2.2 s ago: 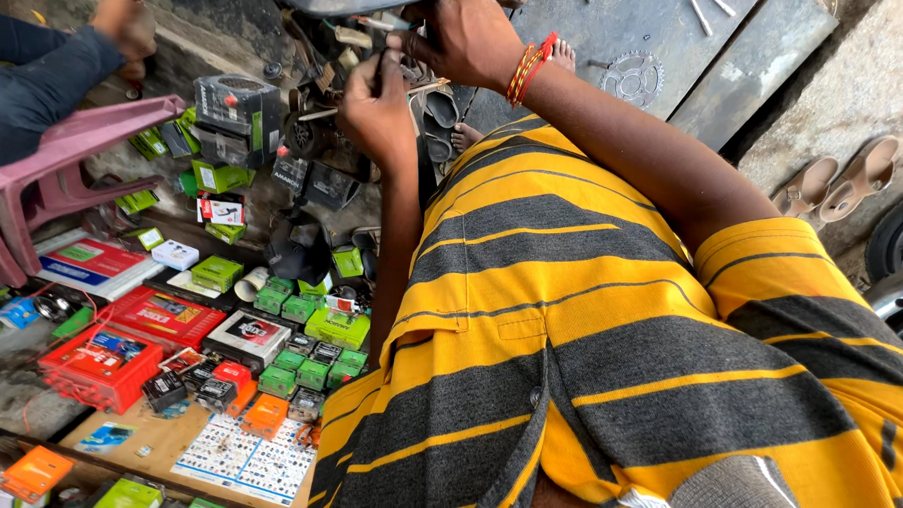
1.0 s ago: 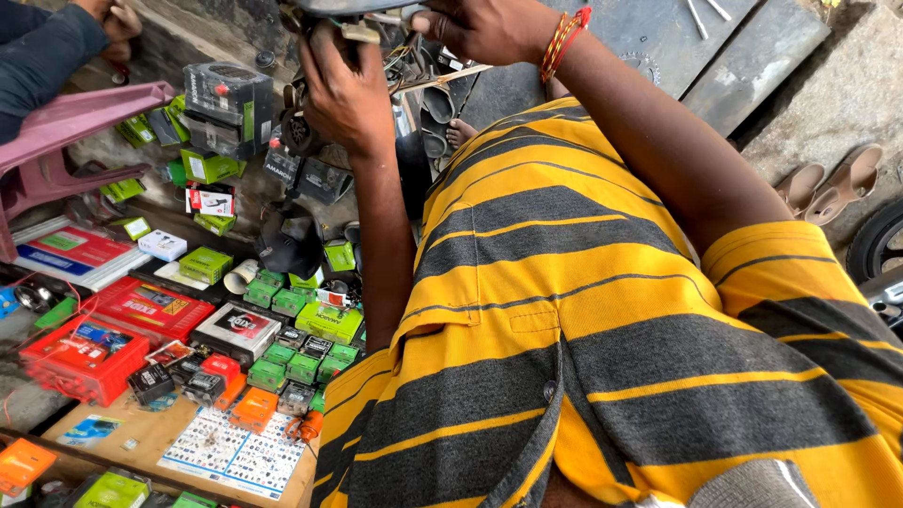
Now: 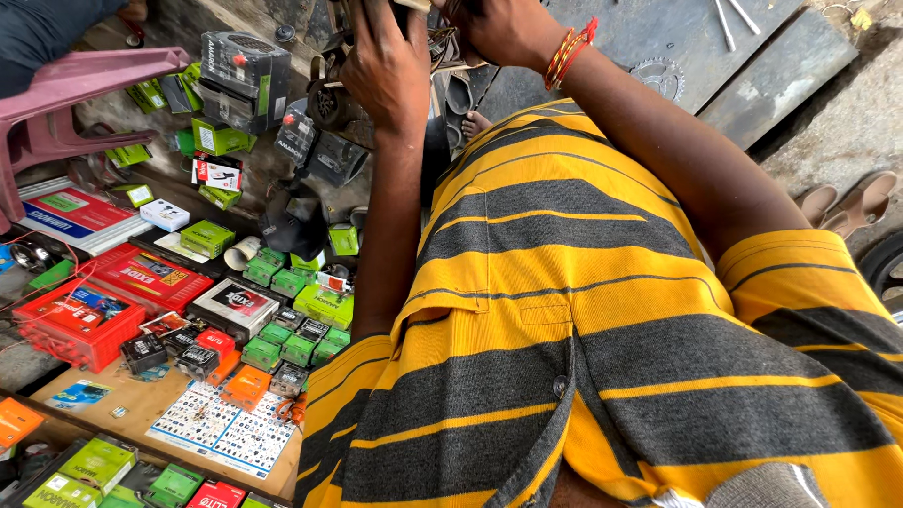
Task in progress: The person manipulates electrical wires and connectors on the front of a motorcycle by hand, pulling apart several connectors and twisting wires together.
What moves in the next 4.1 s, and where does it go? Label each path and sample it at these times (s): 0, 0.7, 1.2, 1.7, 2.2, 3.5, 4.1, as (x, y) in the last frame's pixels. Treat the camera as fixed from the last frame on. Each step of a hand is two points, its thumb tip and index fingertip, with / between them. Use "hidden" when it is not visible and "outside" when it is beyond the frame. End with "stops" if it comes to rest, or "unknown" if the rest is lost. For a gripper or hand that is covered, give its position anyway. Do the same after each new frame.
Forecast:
wire bundle with white plastic connectors: (418, 4) (414, 14) (411, 21) (400, 27) hidden hidden (392, 33)
left hand: (418, 1)/outside outside (449, 20)/(454, 18) (423, 14)/(426, 6) (424, 17)/(423, 10) (429, 11)/(424, 10) (419, 14)/(409, 3)
right hand: (444, 9)/(447, 7) (451, 5)/(485, 60) (471, 11)/(489, 50) (469, 20)/(485, 54) (476, 36)/(489, 55) (507, 44)/(510, 42) (500, 39)/(512, 38)

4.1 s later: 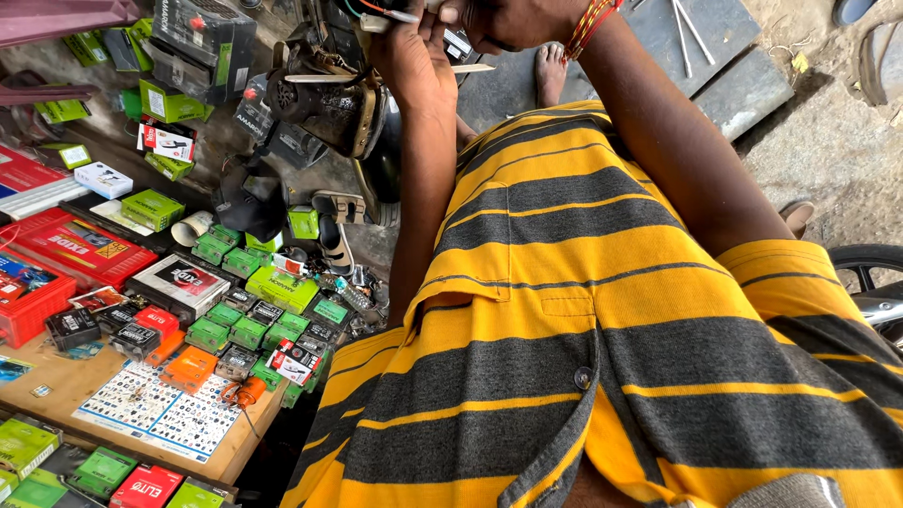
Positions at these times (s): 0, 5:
left hand: outside (446, 4)/outside
right hand: (489, 36)/(500, 36) (486, 48)/(485, 48)

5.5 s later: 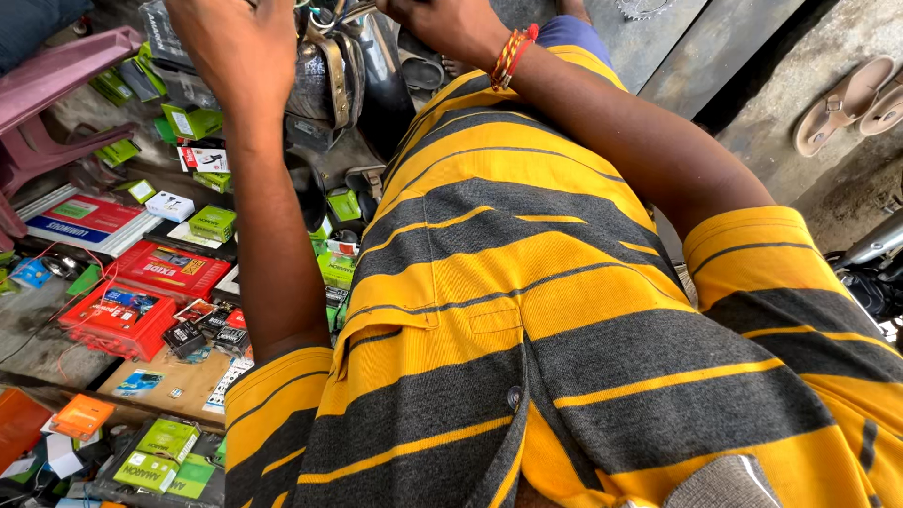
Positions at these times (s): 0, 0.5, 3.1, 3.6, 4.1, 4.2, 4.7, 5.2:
wire bundle with white plastic connectors: hidden (314, 6) hidden hidden hidden hidden outside outside

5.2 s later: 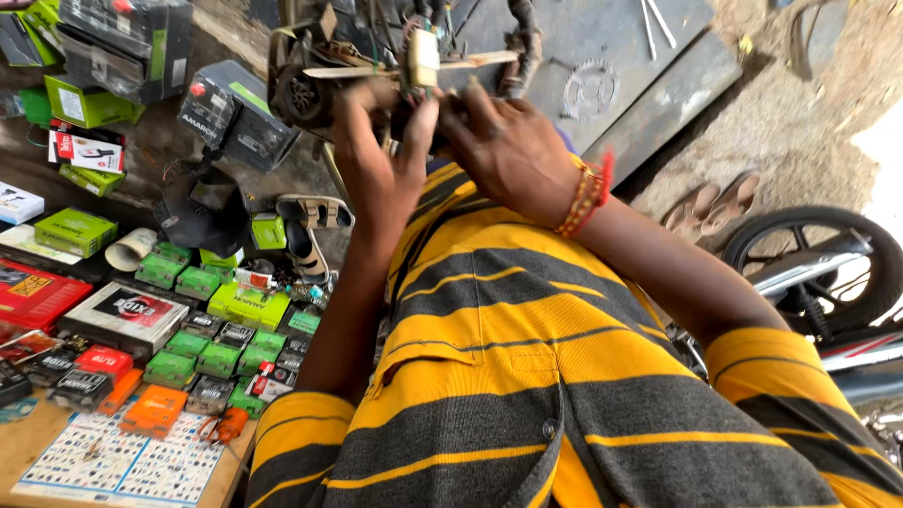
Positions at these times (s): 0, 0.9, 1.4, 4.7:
wire bundle with white plastic connectors: (422, 52) (383, 84) (396, 87) (427, 93)
black rubber wiring cover: (420, 119) (432, 140) (447, 139) (459, 171)
left hand: (437, 113)/(396, 95) (398, 115)/(371, 76) (417, 132)/(376, 73) (433, 117)/(424, 69)
right hand: (446, 157)/(444, 112) (497, 97)/(485, 63) (520, 171)/(494, 166) (454, 67)/(455, 41)

